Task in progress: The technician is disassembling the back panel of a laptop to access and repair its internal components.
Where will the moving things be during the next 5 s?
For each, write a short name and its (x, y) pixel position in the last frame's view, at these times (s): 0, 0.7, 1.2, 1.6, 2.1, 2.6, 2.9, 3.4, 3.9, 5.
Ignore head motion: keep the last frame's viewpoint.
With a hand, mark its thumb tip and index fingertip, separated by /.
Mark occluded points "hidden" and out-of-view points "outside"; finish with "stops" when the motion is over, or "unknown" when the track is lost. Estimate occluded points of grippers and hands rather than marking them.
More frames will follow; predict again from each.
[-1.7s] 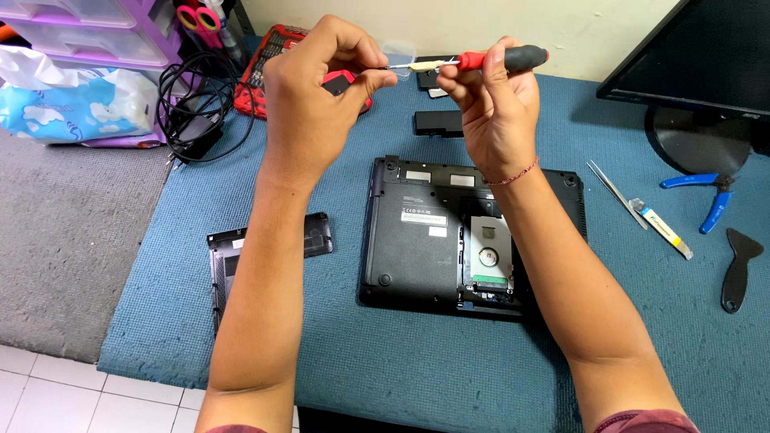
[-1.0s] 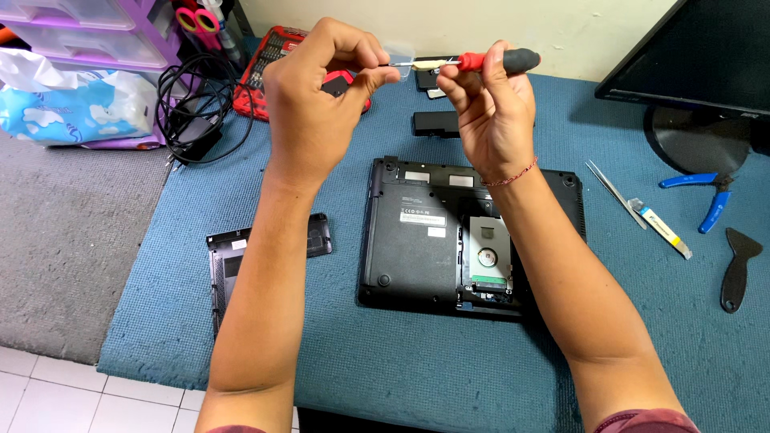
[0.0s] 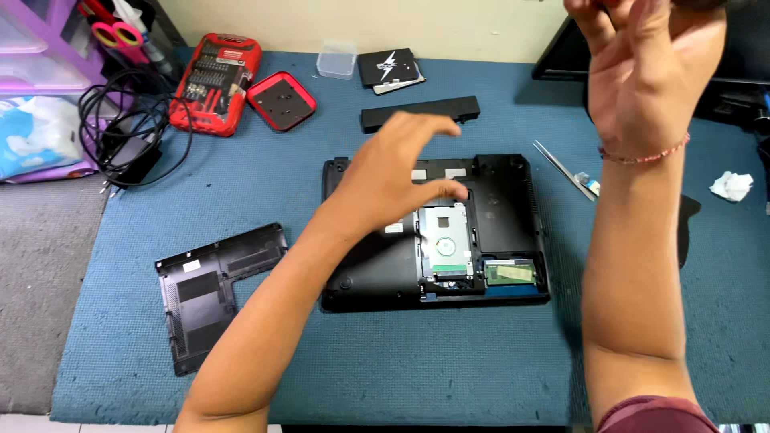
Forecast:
red and black screwdriver: (477, 80) (580, 106) (563, 110) (551, 114) (574, 104) (556, 113) (563, 111) (563, 110) (565, 117) (568, 110)
left hand: (466, 194)/(455, 136) (498, 230)/(491, 171) (502, 235)/(489, 171) (524, 195)/(505, 146) (622, 100)/(596, 92) (561, 86)/(590, 76) (592, 96)/(605, 66) (561, 92)/(617, 77) (591, 92)/(609, 73) (582, 86)/(622, 68)

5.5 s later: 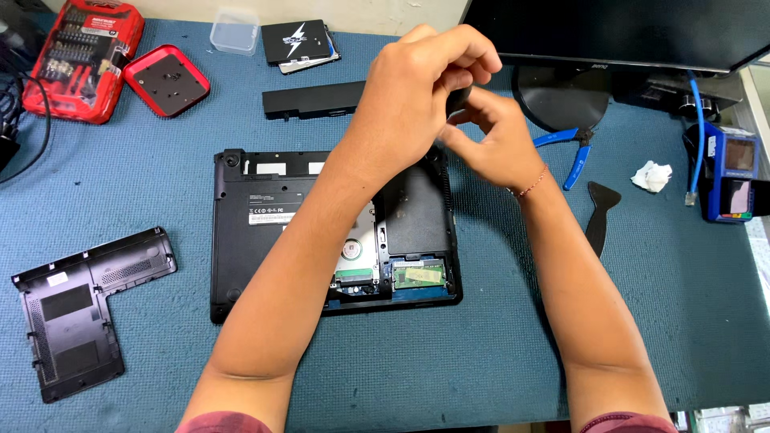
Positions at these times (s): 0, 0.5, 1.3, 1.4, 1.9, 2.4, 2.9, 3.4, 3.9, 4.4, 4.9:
red and black screwdriver: (454, 103) (456, 109) (457, 106) (458, 106) (465, 103) (527, 63) (543, 53) (542, 57) (547, 54) (580, 40) (594, 41)
left hand: (448, 81)/(492, 71) (475, 95)/(480, 57) (470, 91)/(482, 68) (472, 92)/(482, 67) (480, 79)/(483, 60) (465, 110)/(467, 85) (482, 67)/(487, 59) (494, 66)/(498, 62) (494, 52)/(491, 54) (482, 36)/(470, 38) (482, 50)/(469, 36)
right hand: (440, 128)/(440, 119) (433, 123)/(454, 120) (442, 120)/(449, 117) (439, 121)/(449, 112) (447, 117)/(452, 111) (539, 54)/(541, 38) (565, 36)/(536, 42) (575, 40)/(556, 42) (583, 41)/(559, 43) (620, 31)/(600, 33) (643, 25)/(623, 25)

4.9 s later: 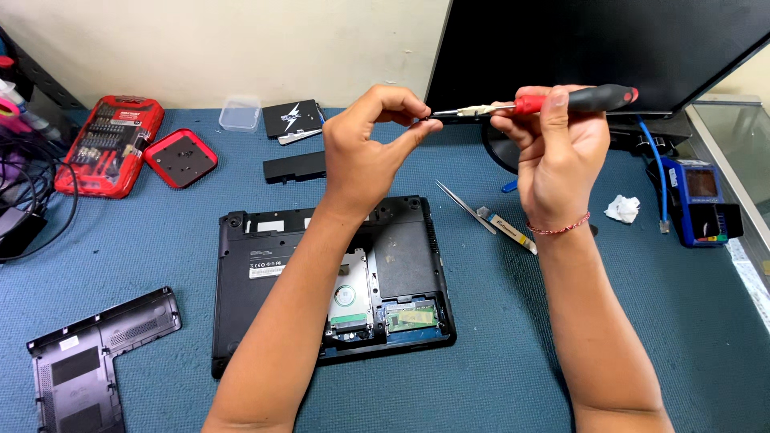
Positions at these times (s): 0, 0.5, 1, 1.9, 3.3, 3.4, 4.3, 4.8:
red and black screwdriver: (531, 103) (529, 105) (523, 110) (447, 147) (435, 166) (435, 172) (433, 171) (435, 163)
left hand: (438, 118)/(424, 109) (440, 120)/(424, 112) (440, 124)/(424, 115) (432, 123)/(427, 114) (441, 140)/(455, 124) (453, 144)/(452, 123) (451, 152)/(448, 134) (440, 138)/(453, 122)
right hand: (565, 90)/(552, 90) (554, 92)/(541, 92) (540, 96)/(538, 94) (433, 150)/(449, 137) (427, 183)/(430, 173) (422, 184)/(428, 175) (419, 180)/(440, 172) (426, 181)/(427, 164)

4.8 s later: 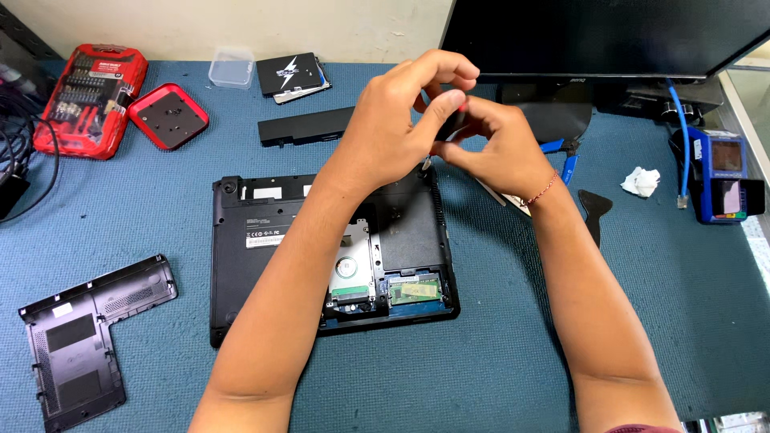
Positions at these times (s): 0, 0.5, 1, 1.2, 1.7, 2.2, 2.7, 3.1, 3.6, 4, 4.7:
red and black screwdriver: (448, 127) (442, 136) (445, 131) (440, 135) (443, 128) (518, 85) (529, 83) (528, 78) (533, 77) (572, 62) (565, 65)
left hand: (455, 98)/(471, 79) (457, 119)/(472, 97) (475, 125)/(467, 88) (467, 117)/(463, 87) (446, 102)/(472, 88) (435, 122)/(463, 105) (472, 99)/(475, 96) (454, 82)/(457, 88) (437, 76)/(432, 81) (445, 68)/(434, 71) (447, 79)/(441, 87)
right hand: (435, 147)/(437, 128) (429, 152)/(429, 123) (425, 149)/(462, 136) (418, 154)/(454, 135) (429, 144)/(438, 130) (501, 66)/(518, 71) (532, 58)/(536, 74) (526, 55)/(534, 68) (539, 55)/(548, 61) (604, 44)/(605, 47) (592, 40)/(598, 46)

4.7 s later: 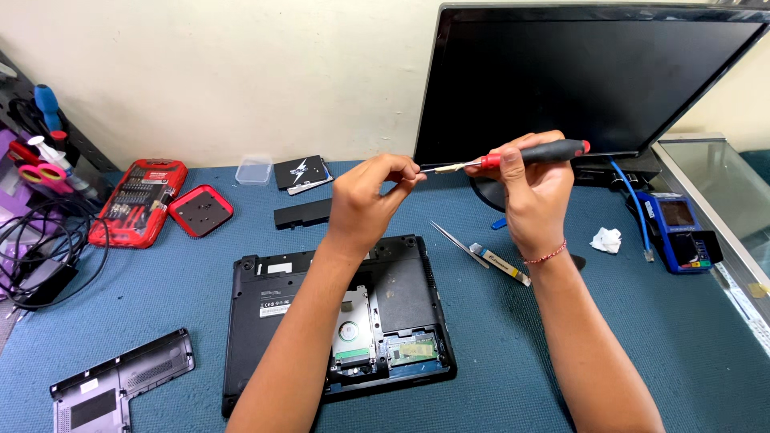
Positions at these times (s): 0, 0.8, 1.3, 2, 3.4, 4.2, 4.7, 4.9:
red and black screwdriver: (498, 159) (442, 185) (411, 208) (406, 219) (392, 220) stops
left hand: (417, 173)/(412, 179) (412, 189)/(403, 165) (410, 186)/(402, 169) (416, 204)/(407, 185) (403, 199)/(393, 181) (406, 200)/(396, 186) (392, 199)/(395, 183) (403, 206)/(395, 184)
right hand: (511, 143)/(518, 146) (438, 181)/(439, 169) (398, 214)/(406, 204) (396, 220)/(403, 215) (381, 229)/(392, 221) (381, 228)/(390, 221) (387, 231)/(403, 232) (381, 232)/(398, 229)

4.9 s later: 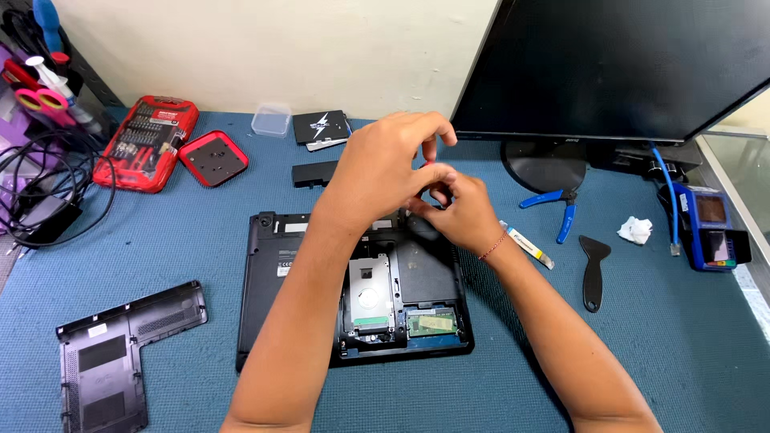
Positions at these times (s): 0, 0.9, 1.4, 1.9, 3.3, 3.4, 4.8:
red and black screwdriver: (427, 192) (422, 189) (427, 192) (426, 186) (431, 184) (424, 182) (396, 180)
long black laptop battery: (325, 173) (325, 173) (325, 173) (325, 173) (341, 171) (340, 170) (319, 201)
left hand: (449, 174)/(445, 147) (445, 174)/(442, 156) (452, 177)/(450, 153) (444, 170)/(458, 145) (307, 189)/(296, 155) (306, 190)/(297, 157) (257, 189)/(268, 169)
right hand: (411, 200)/(430, 197) (408, 200)/(419, 182) (410, 197)/(430, 188) (418, 198)/(421, 187) (417, 185)/(405, 180) (410, 189)/(404, 182) (383, 210)/(390, 193)

